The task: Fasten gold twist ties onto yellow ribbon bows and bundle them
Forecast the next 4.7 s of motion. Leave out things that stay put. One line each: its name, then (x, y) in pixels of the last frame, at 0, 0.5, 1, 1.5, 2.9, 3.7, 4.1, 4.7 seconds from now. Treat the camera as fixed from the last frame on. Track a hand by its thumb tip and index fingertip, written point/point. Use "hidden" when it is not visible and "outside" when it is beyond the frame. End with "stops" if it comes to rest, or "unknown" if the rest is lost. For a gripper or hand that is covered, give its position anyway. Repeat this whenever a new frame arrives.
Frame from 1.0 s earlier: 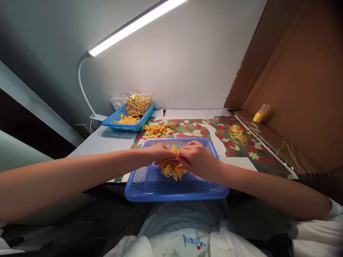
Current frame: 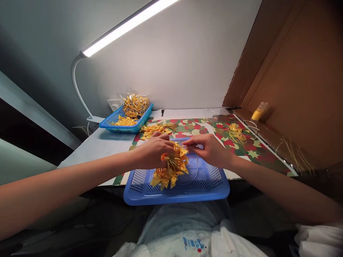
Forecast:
left hand: (167, 160)/(168, 160) (167, 152)/(173, 157) (167, 152)/(173, 155) (167, 154)/(174, 155) (173, 163)/(167, 161) (180, 157)/(176, 161) (179, 157)/(174, 161) (171, 157)/(165, 158)
right hand: (188, 147)/(183, 149) (177, 152)/(177, 155) (176, 155)/(180, 156) (176, 157)/(176, 160) (176, 166)/(177, 169) (181, 157)/(183, 162) stops

